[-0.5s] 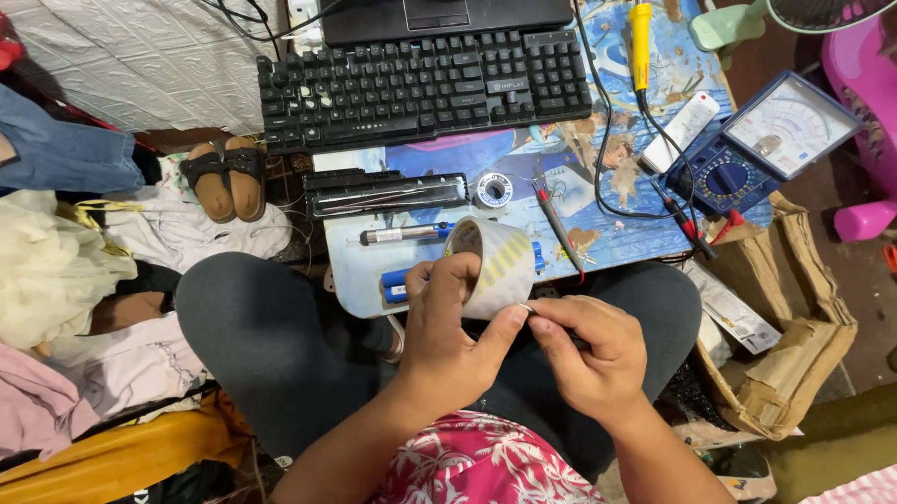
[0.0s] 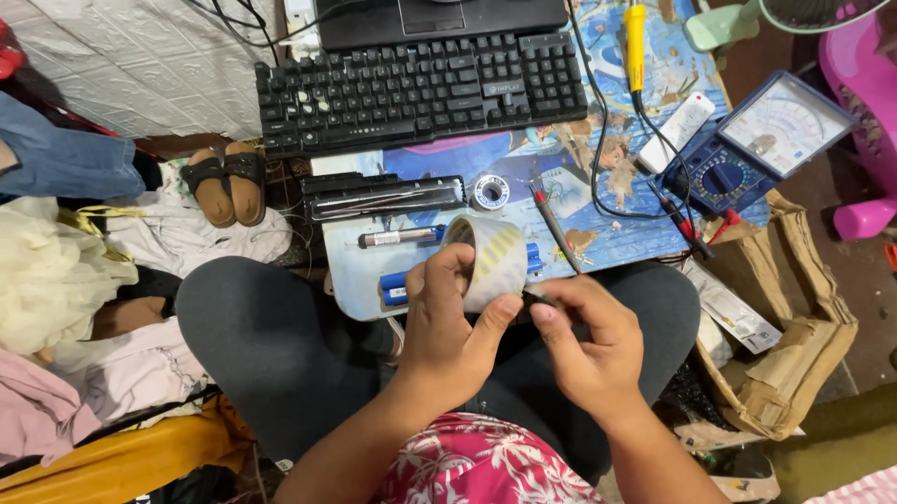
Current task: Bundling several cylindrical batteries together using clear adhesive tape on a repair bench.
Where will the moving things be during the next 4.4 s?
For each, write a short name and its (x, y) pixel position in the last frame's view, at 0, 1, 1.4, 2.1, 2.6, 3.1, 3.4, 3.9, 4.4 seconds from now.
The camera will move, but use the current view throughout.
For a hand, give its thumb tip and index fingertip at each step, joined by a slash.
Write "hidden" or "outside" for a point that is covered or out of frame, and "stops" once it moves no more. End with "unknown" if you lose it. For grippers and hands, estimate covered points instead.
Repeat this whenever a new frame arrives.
roll of clear adhesive tape: (486, 262) (474, 263) (481, 262) (492, 265) (505, 275) stops
left hand: (509, 302)/(469, 259) (500, 302)/(486, 266) (503, 307)/(495, 272) (507, 301)/(497, 248) (493, 309)/(499, 258) (493, 311)/(494, 260) stops
right hand: (540, 307)/(534, 293) (523, 293)/(557, 320) (534, 294)/(564, 311) (526, 311)/(560, 326) (526, 331)/(554, 333) (545, 312)/(549, 300) (536, 316)/(535, 294) (532, 314)/(527, 303) (525, 319)/(522, 308)

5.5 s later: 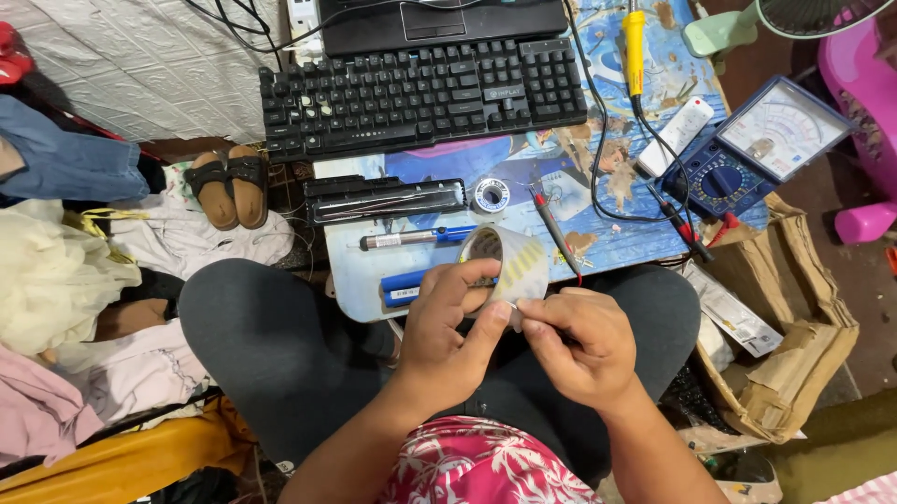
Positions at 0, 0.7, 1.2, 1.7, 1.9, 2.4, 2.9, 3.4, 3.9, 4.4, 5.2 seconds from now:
roll of clear adhesive tape: (505, 273) (502, 277) (488, 272) (499, 287) (512, 295) (515, 312) (517, 323) (507, 395) (475, 449) (474, 458) (479, 447)
small thin metal blade: (520, 309) (530, 276) (537, 254) (544, 254) (541, 247) (541, 238) (590, 284) (549, 321) (501, 390) (513, 389) (538, 405)
left hand: (501, 304)/(495, 263) (493, 296)/(494, 252) (490, 300)/(491, 246) (518, 303)/(536, 261) (525, 305)/(534, 270) (529, 300)/(526, 298) (523, 279)/(530, 279) (519, 351)/(514, 360) (485, 399)/(482, 402) (477, 430)/(485, 435) (494, 422)/(506, 405)
right hand: (529, 320)/(512, 305) (578, 285)/(561, 254) (506, 283)/(507, 275) (533, 282)/(531, 296) (538, 280)/(534, 291) (539, 277)/(530, 281) (606, 289)/(596, 282) (558, 336)/(557, 330) (492, 408)/(506, 412) (497, 399)/(507, 420) (553, 430)/(525, 407)

